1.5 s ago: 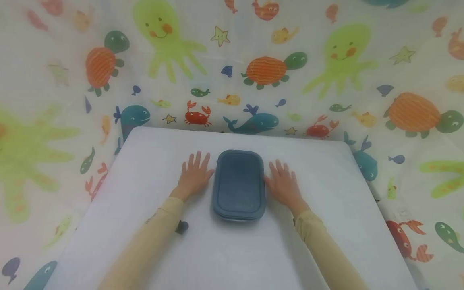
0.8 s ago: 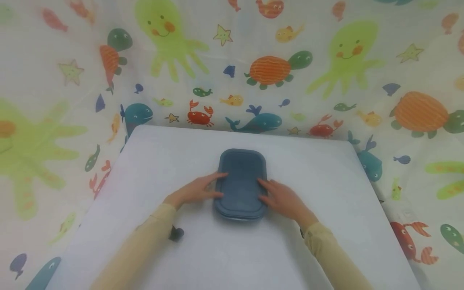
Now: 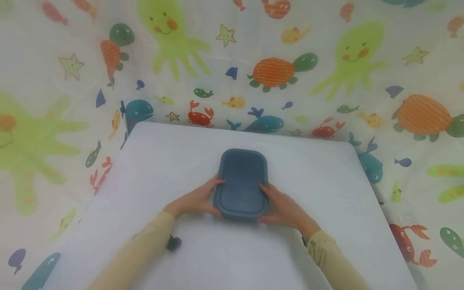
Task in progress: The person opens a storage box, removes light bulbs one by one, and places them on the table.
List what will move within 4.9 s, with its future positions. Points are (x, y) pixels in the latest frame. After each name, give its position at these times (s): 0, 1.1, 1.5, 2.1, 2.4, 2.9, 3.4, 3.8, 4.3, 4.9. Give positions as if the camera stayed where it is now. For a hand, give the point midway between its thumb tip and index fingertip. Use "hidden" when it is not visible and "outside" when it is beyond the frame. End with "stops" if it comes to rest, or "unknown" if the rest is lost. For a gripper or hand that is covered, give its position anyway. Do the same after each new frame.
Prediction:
dark blue box lid: (242, 183) (241, 182) (241, 180) (235, 176) (227, 174) (212, 173) (196, 172) (187, 174) (177, 181) (176, 188)
left hand: (219, 198) (219, 199) (219, 198) (213, 194) (204, 192) (187, 192) (171, 192) (162, 194) (151, 201) (150, 209)
right hand: (256, 203) (256, 202) (255, 201) (249, 197) (240, 195) (225, 192) (208, 191) (199, 192) (188, 197) (188, 205)

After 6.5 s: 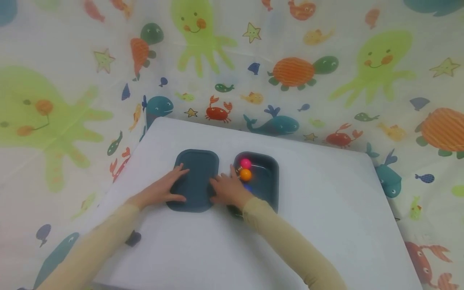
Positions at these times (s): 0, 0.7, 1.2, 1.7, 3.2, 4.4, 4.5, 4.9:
pink light bulb: (245, 163) (245, 163) (245, 163) (245, 163) (246, 155) (306, 157) stops
left hand: (182, 186) (209, 179) unknown
right hand: (206, 191) (218, 171) (239, 165) (244, 164) (244, 156) (308, 159) stops

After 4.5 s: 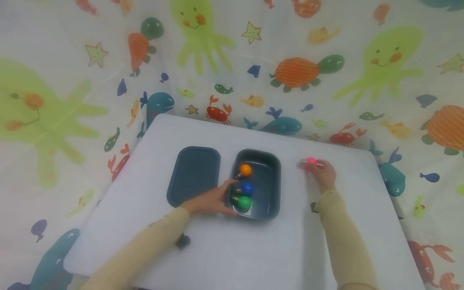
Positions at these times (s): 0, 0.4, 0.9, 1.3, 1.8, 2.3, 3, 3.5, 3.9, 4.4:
left hand: (232, 198) (232, 198) (232, 198) (232, 198) (233, 199) (233, 198) (232, 199) (232, 197) (231, 192) (230, 189)
right hand: (311, 162) (310, 163) (310, 163) (309, 163) (313, 162) (308, 148) (258, 153) (250, 163) (246, 164) (242, 163)

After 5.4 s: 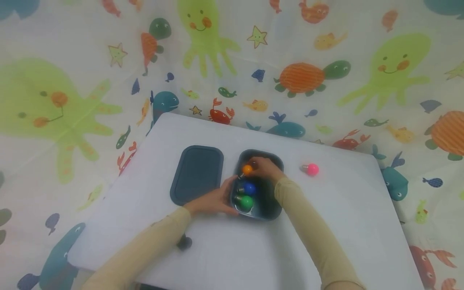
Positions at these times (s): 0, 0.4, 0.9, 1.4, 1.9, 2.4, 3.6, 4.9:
orange light bulb: (247, 170) (247, 171) (250, 170) (280, 158) (300, 167) (316, 181) stops
left hand: (232, 195) (233, 195) (234, 199) (233, 202) (231, 203) (232, 205) (231, 203) (235, 197)
right hand: (243, 170) (243, 171) (246, 170) (275, 156) (297, 165) (313, 178) (312, 185) (315, 167)

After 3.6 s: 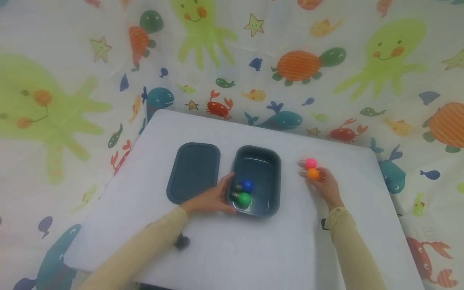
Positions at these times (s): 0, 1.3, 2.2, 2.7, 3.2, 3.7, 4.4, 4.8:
blue light bulb: (246, 186) (246, 186) (246, 186) (246, 186) (246, 186) (249, 181) (249, 181) (252, 174)
right hand: (310, 174) (313, 156) (273, 155) (260, 162) (252, 172) (248, 181) (246, 183) (250, 175)

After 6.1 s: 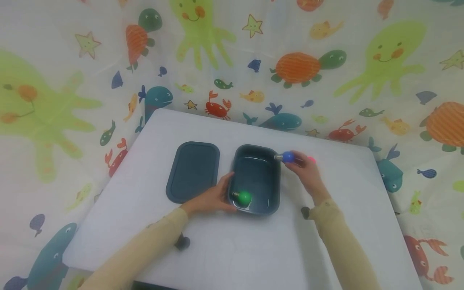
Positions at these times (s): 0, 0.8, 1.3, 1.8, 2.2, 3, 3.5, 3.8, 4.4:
blue light bulb: (286, 157) (309, 179) (313, 185) (312, 184) (312, 183) hidden hidden (317, 191) (317, 191)
right hand: (284, 158) (308, 180) (311, 186) (311, 185) (314, 182) (298, 170) (276, 169) (267, 173) (254, 183)

